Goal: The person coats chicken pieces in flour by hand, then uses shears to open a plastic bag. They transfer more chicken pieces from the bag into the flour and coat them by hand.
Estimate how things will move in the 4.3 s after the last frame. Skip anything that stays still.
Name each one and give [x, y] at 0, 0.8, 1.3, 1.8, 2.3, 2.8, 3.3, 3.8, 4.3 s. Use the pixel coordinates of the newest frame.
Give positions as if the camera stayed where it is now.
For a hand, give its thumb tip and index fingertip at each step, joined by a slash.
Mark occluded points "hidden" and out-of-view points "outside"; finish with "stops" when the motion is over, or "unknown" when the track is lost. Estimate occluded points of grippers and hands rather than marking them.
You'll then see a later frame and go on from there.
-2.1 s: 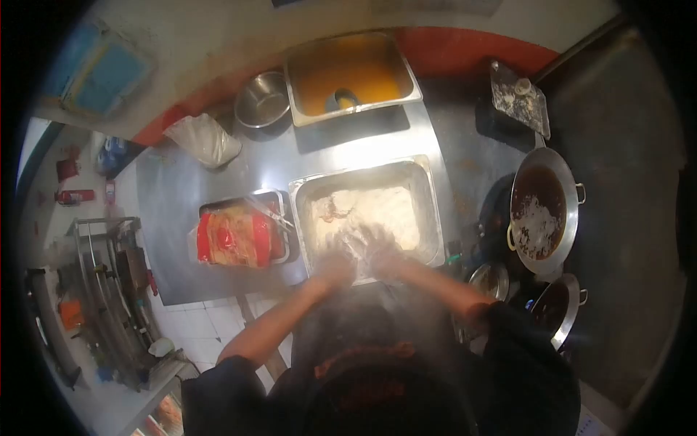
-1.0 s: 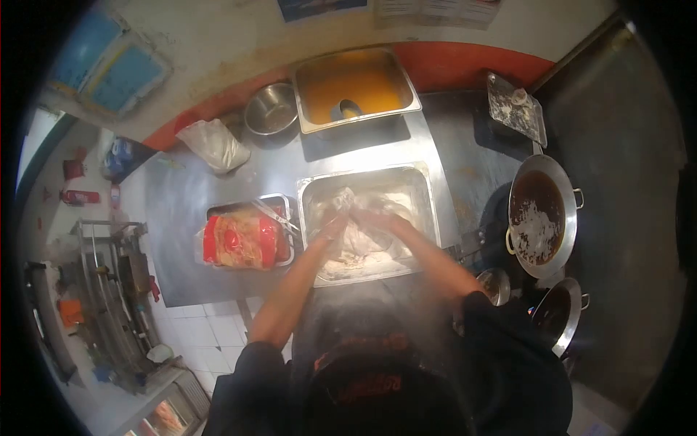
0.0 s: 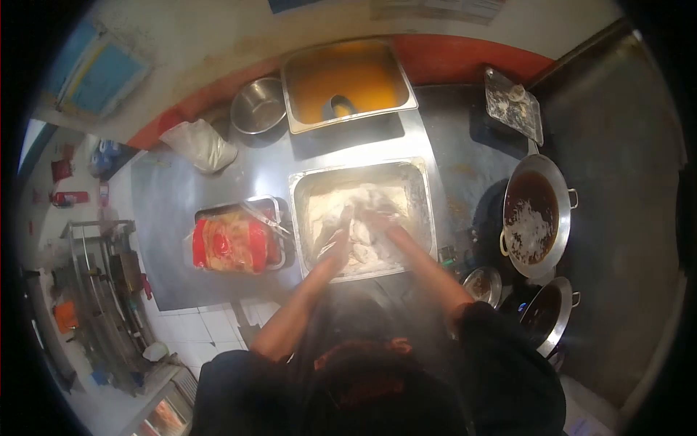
flour-coated chicken pieces: [359, 227] [358, 212] [357, 209] [357, 219] [361, 213] [358, 215] [360, 219] [352, 221] [355, 222]
left hand: [351, 233]/[348, 215] [339, 193]/[334, 191] [347, 199]/[346, 194] [346, 198]/[340, 191] [345, 211]/[346, 205] [358, 239]/[356, 225] [337, 211]/[335, 212] [330, 190]/[333, 193] [333, 211]/[333, 219]
right hand: [360, 211]/[365, 194] [380, 181]/[386, 181] [363, 196]/[367, 188] [361, 210]/[357, 196] [372, 224]/[374, 204] [347, 244]/[346, 220] [375, 227]/[381, 208] [358, 191]/[368, 183] [372, 223]/[378, 210]

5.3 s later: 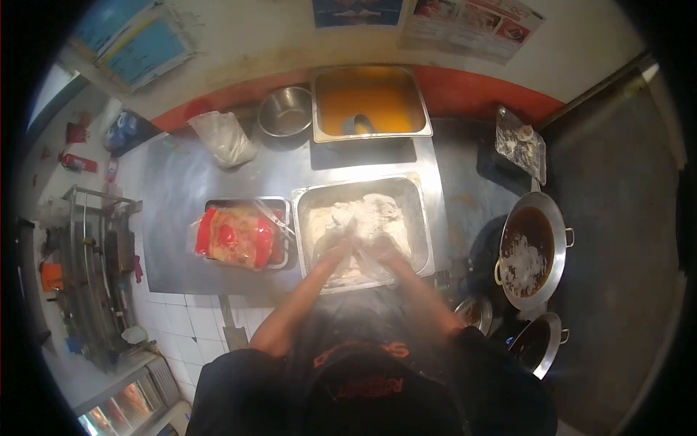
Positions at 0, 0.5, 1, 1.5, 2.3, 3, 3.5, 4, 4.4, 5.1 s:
flour-coated chicken pieces: [364, 225] [364, 227] [364, 228] [360, 232] [358, 226] [360, 232] [358, 237] stops
left hand: [350, 229]/[347, 224] [354, 228]/[352, 233] [351, 236]/[349, 227] [348, 231]/[345, 221] [347, 220]/[345, 214] [341, 215]/[345, 214] [338, 217]/[341, 219] [340, 227]/[341, 231] [331, 227]/[335, 224] [341, 248]/[340, 243]
right hand: [357, 241]/[366, 239] [365, 249]/[371, 244] [363, 244]/[379, 238] [357, 243]/[375, 245] [376, 231]/[383, 217] [377, 213]/[381, 217] [373, 216]/[378, 217] [380, 227]/[392, 239] [381, 231]/[378, 228] [362, 248]/[369, 248]

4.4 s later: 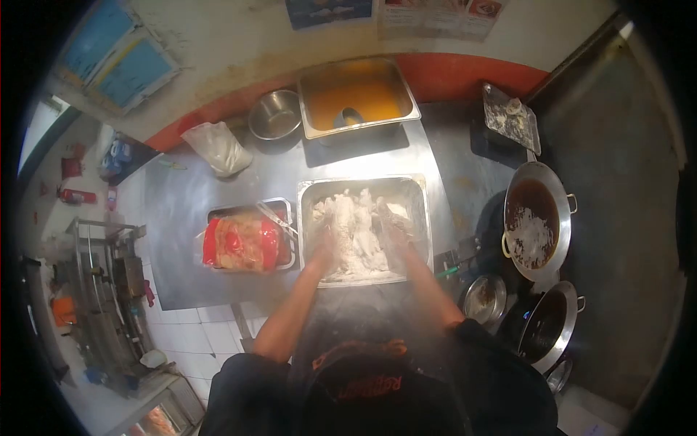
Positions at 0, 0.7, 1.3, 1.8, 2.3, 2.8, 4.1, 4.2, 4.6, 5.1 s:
foil-lined tray: [511, 118] [511, 118] [511, 118] [511, 118] [511, 118] [511, 118] [514, 114] [512, 116] [510, 111] [460, 205]
crumpled plastic scrap: [514, 106] [514, 106] [514, 106] [514, 106] [514, 106] [514, 106] [514, 106] [513, 106] [514, 93] [461, 180]
left hand: [333, 220]/[337, 217] [346, 240]/[345, 236] [334, 213]/[337, 209] [337, 208]/[338, 200] [338, 234]/[333, 224] [356, 253]/[357, 240] [359, 183]/[356, 177] [359, 181]/[356, 176] [351, 204]/[349, 198] [323, 240]/[319, 234]
right hand: [382, 215]/[379, 214] [366, 236]/[374, 237] [365, 195]/[372, 213] [353, 197]/[359, 198] [391, 231]/[396, 232] [364, 222]/[371, 211] [496, 127]/[489, 130] [489, 129]/[487, 131] [494, 152]/[496, 153] [482, 258]/[484, 261]

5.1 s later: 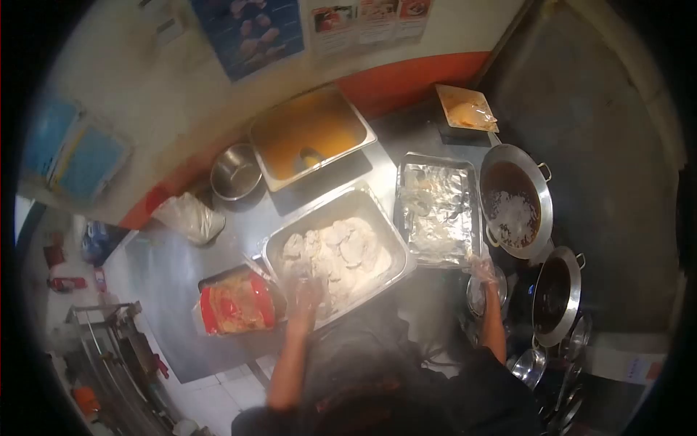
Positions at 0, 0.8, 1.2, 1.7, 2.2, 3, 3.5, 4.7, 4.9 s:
foil-lined tray: [438, 211] [407, 213] [397, 209] stops
flour-coated chicken pieces: [330, 253] [330, 253] [330, 253] [330, 253] [330, 253] [330, 253] [319, 268] [315, 263] [316, 263]
crumpled plastic scrap: [432, 187] [393, 187] [395, 186] [135, 292] [132, 354] hidden hidden hidden hidden
left hand: [316, 285]/[311, 281] [310, 287]/[299, 279] [256, 392]/[241, 381] outside/[209, 435] outside [275, 322]/[270, 306] [303, 289]/[301, 276] [290, 270]/[285, 265] [287, 266]/[284, 262]
right hand: [472, 256]/[475, 257] [450, 222]/[458, 205] [385, 197]/[387, 189] [131, 303]/[128, 293] [132, 356]/[131, 349] [310, 275]/[312, 266] [353, 268]/[344, 260] [326, 257]/[325, 243] [342, 254]/[336, 247]

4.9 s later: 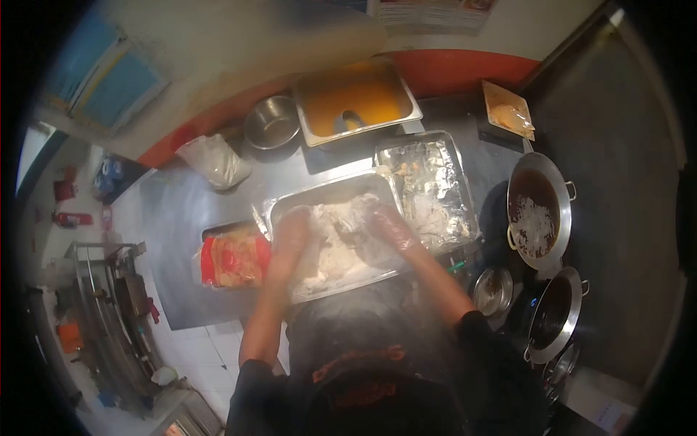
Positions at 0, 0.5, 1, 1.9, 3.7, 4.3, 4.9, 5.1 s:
flour-coated chicken pieces: [338, 227] [436, 204] [427, 203] [424, 208] [429, 202] stops
left hand: [309, 223]/[307, 218] [420, 218]/[417, 198] [329, 219]/[321, 211] [366, 215]/[366, 195] [348, 231]/[340, 222] [327, 254]/[331, 247] [337, 259]/[343, 253] [336, 262]/[340, 256]
right hand: [367, 221]/[363, 213] [454, 215]/[455, 211] [366, 207]/[362, 201] [416, 213]/[414, 199] [399, 218]/[399, 208] [369, 261]/[371, 249] [380, 247]/[398, 225] [386, 248]/[390, 227]

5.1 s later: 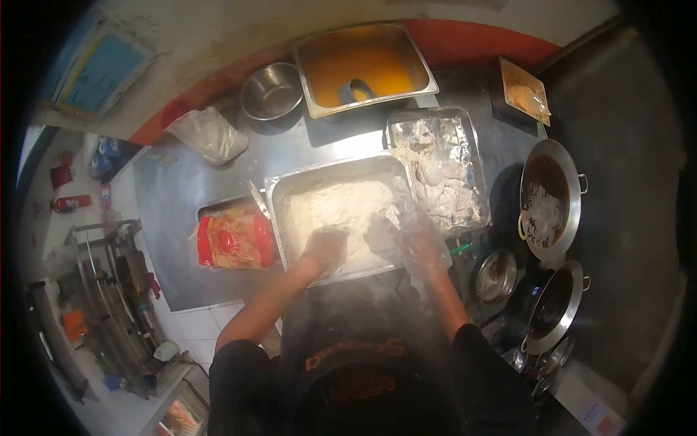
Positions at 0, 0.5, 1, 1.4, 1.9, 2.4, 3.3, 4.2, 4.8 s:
red plastic bag of raw chicken: [234, 240] [234, 240] [234, 240] [234, 240] [234, 240] [234, 240] [190, 259] [200, 262] [204, 258]
metal shears: [259, 202] [259, 202] [259, 202] [259, 202] [259, 202] [259, 202] [242, 223] [223, 256] [217, 246]
left hand: [340, 245]/[345, 238] [335, 247]/[333, 237] [340, 237]/[340, 226] [351, 234]/[348, 217] [304, 247]/[297, 216] [187, 244]/[183, 240] [147, 265]/[147, 260] [159, 262]/[154, 251] [163, 261]/[161, 253]
right hand: [395, 235]/[401, 212] [389, 226]/[398, 206] [383, 241]/[381, 226] [400, 236]/[403, 222] [379, 221]/[378, 208] [256, 238]/[256, 224] [226, 260]/[235, 243] [211, 294]/[210, 261] [199, 268]/[203, 254]

